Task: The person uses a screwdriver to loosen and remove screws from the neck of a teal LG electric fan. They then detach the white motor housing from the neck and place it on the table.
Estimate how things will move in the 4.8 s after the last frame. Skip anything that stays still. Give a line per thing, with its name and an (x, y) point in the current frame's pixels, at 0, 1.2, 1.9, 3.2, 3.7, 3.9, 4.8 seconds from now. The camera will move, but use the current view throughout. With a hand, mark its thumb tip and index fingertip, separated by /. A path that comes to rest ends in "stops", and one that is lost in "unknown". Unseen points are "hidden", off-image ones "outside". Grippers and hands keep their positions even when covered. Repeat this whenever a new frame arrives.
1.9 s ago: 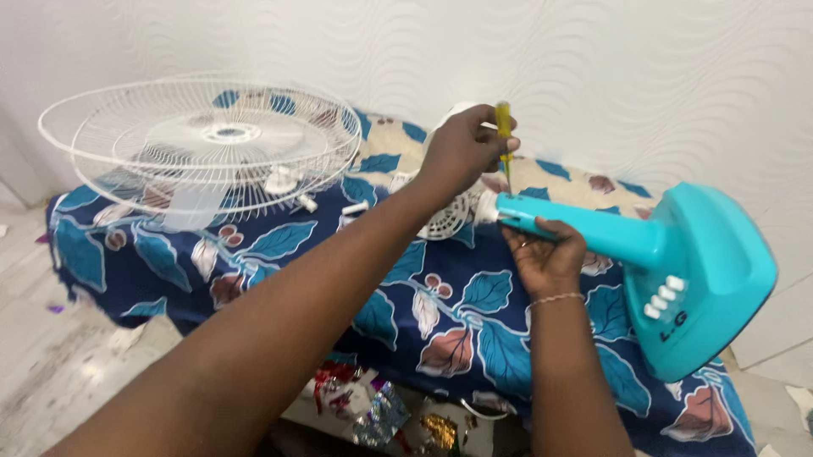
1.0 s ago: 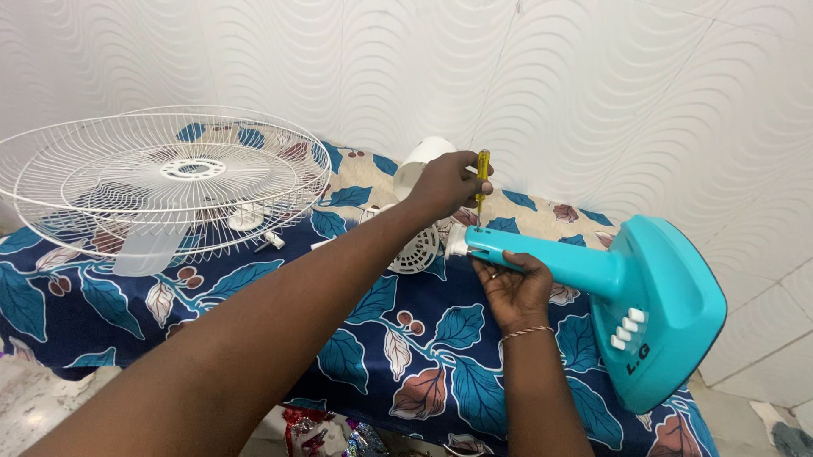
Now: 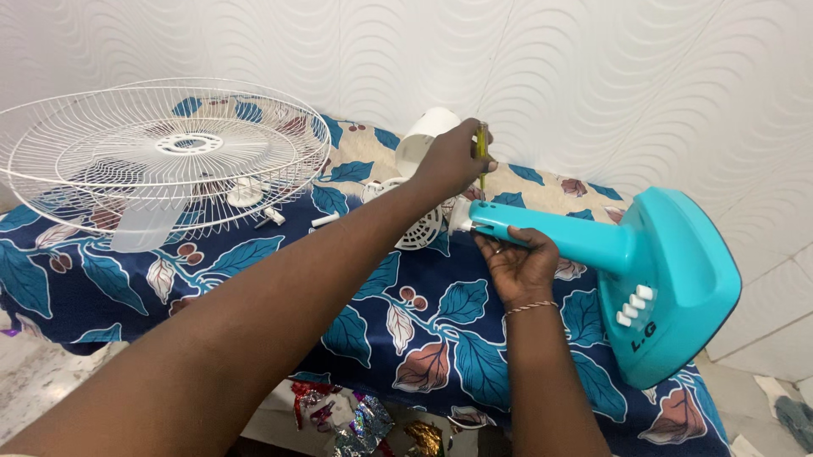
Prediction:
yellow screwdriver: (483, 155) (505, 155) (484, 241) (487, 218) (515, 152) (506, 149) (479, 152)
left hand: (499, 163)/(488, 135) (517, 145)/(505, 138) (478, 221)/(483, 223) (454, 216)/(472, 220) (462, 224)/(473, 223) (460, 225)/(470, 223) (451, 220)/(467, 220)
right hand: (516, 230)/(507, 213) (517, 228)/(506, 211) (513, 220)/(504, 211) (487, 225)/(502, 171) (505, 163)/(533, 116) (500, 159)/(524, 111) (477, 136)/(478, 111)

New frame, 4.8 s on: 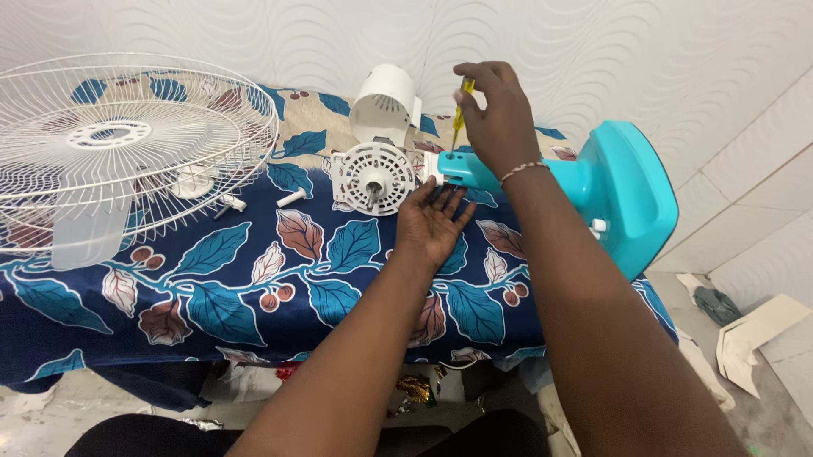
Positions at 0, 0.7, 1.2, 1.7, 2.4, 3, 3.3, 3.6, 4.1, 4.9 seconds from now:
left hand: (431, 182)/(445, 179) (423, 176)/(441, 174) (426, 176)/(443, 174) (433, 176)/(447, 175) (423, 168)/(444, 173) (416, 174)/(441, 177) stops
right hand: (456, 92)/(456, 65) (456, 86)/(464, 69) (457, 103)/(458, 77) (456, 103)/(460, 80) (460, 100)/(470, 67) (466, 109)/(472, 67) (466, 97)/(472, 57) (464, 100)/(473, 70) (444, 94)/(438, 58) (445, 105)/(451, 70)

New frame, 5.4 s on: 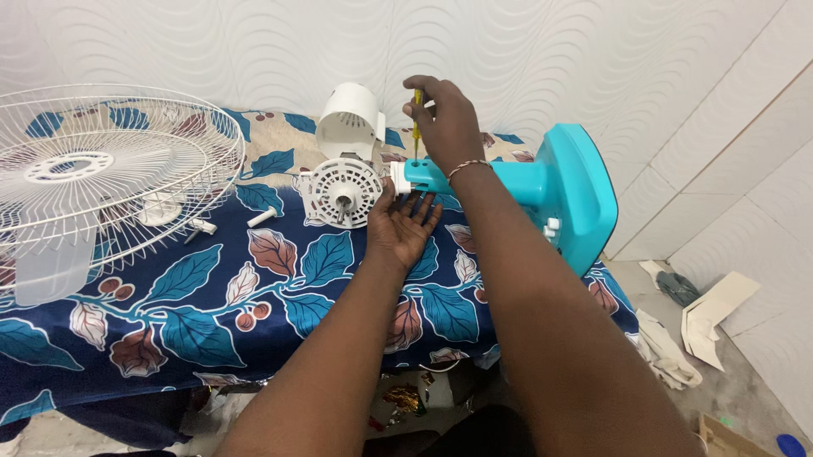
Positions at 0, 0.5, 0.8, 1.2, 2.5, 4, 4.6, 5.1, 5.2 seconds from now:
yellow screwdriver: (417, 118) (419, 117) (419, 117) (418, 109) (411, 114) (430, 117) (415, 113) (433, 123) (435, 120)
right hand: (410, 110)/(410, 88) (407, 115)/(410, 85) (416, 109)/(415, 71) (407, 98)/(408, 78) (403, 108)/(399, 85) (429, 103)/(431, 69) (415, 113)/(408, 83) (430, 121)/(440, 84) (434, 120)/(437, 78)

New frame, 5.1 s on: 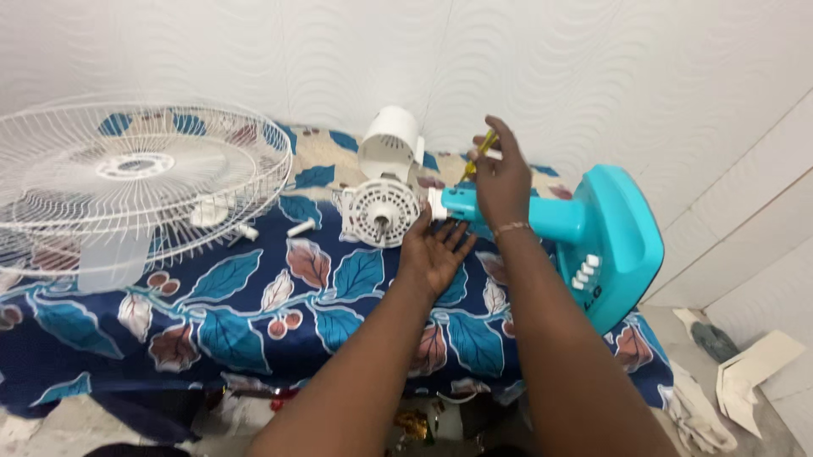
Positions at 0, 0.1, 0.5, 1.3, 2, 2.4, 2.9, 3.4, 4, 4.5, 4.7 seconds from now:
yellow screwdriver: (478, 156) (480, 153) (465, 147) (468, 151) (470, 143) (460, 153) (464, 154) (503, 167) (408, 228) (347, 253) (323, 263)
left hand: (425, 204)/(445, 208) (425, 205)/(448, 210) (427, 206)/(448, 208) (426, 209)/(448, 211) (425, 210)/(447, 214) (423, 211)/(446, 215) (424, 211)/(448, 215) (425, 213)/(443, 214) (381, 256)/(385, 265) (283, 266)/(278, 248) (281, 267)/(276, 251)
right hand: (474, 154)/(488, 119) (478, 153)/(486, 114) (459, 145)/(457, 116) (463, 150)/(467, 118) (459, 147)/(463, 127) (464, 153)/(457, 123) (463, 145)/(457, 122) (500, 161)/(522, 141) (406, 218)/(428, 204) (337, 274)/(313, 265) (346, 273)/(316, 266)

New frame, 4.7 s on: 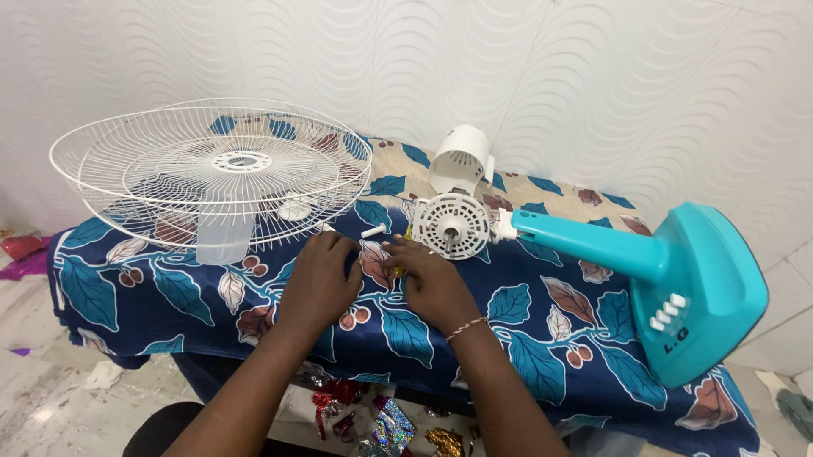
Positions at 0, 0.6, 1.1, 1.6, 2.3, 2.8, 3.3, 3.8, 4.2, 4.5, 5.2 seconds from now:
white locking knob screw: (324, 228) (324, 228) (324, 228) (324, 228) (324, 228) (324, 228) (324, 228) (325, 229) (381, 213) (431, 199) (548, 203)
left hand: (358, 264)/(355, 249) (437, 264)/(430, 198) (443, 243)/(433, 187) (437, 241)/(433, 193) (435, 231)/(427, 198) (426, 235)/(421, 185) (362, 251)/(360, 220) (349, 256)/(340, 229) (357, 245)/(362, 232) (426, 205)/(424, 186) (539, 205)/(538, 196)
right hand: (414, 278)/(388, 266) (456, 259)/(443, 264) (489, 255)/(480, 251) (514, 245)/(533, 253) (577, 217)/(566, 221) (595, 223)/(569, 220) (604, 230)/(573, 223) stops

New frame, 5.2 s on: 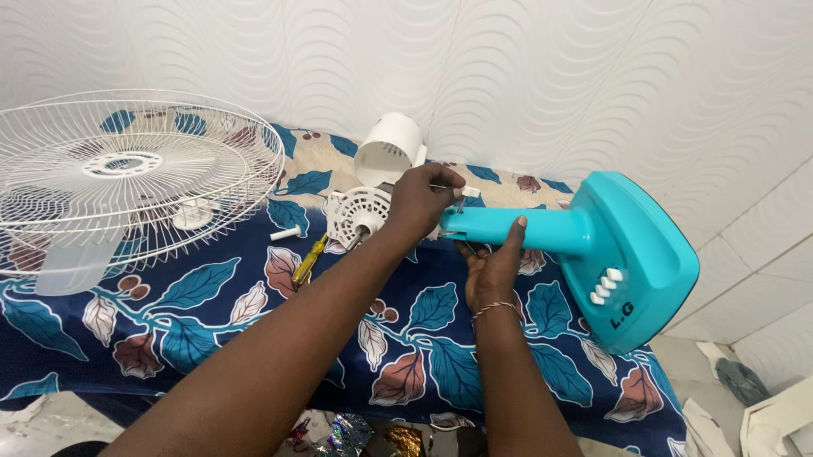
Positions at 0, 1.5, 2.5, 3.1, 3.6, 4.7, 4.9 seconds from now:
teal fan body with white motor: (570, 232) (563, 233) (559, 243) stops
white locking knob screw: (467, 192) (454, 202) (454, 188) (448, 194) (443, 199) stops
left hand: (458, 194)/(458, 186) (425, 222)/(436, 222) stops
right hand: (526, 221)/(505, 214) (514, 220)/(494, 216) (441, 190)/(456, 187) (446, 193)/(460, 192) (443, 192)/(464, 204) (460, 208)/(462, 189) (468, 221)/(441, 164)

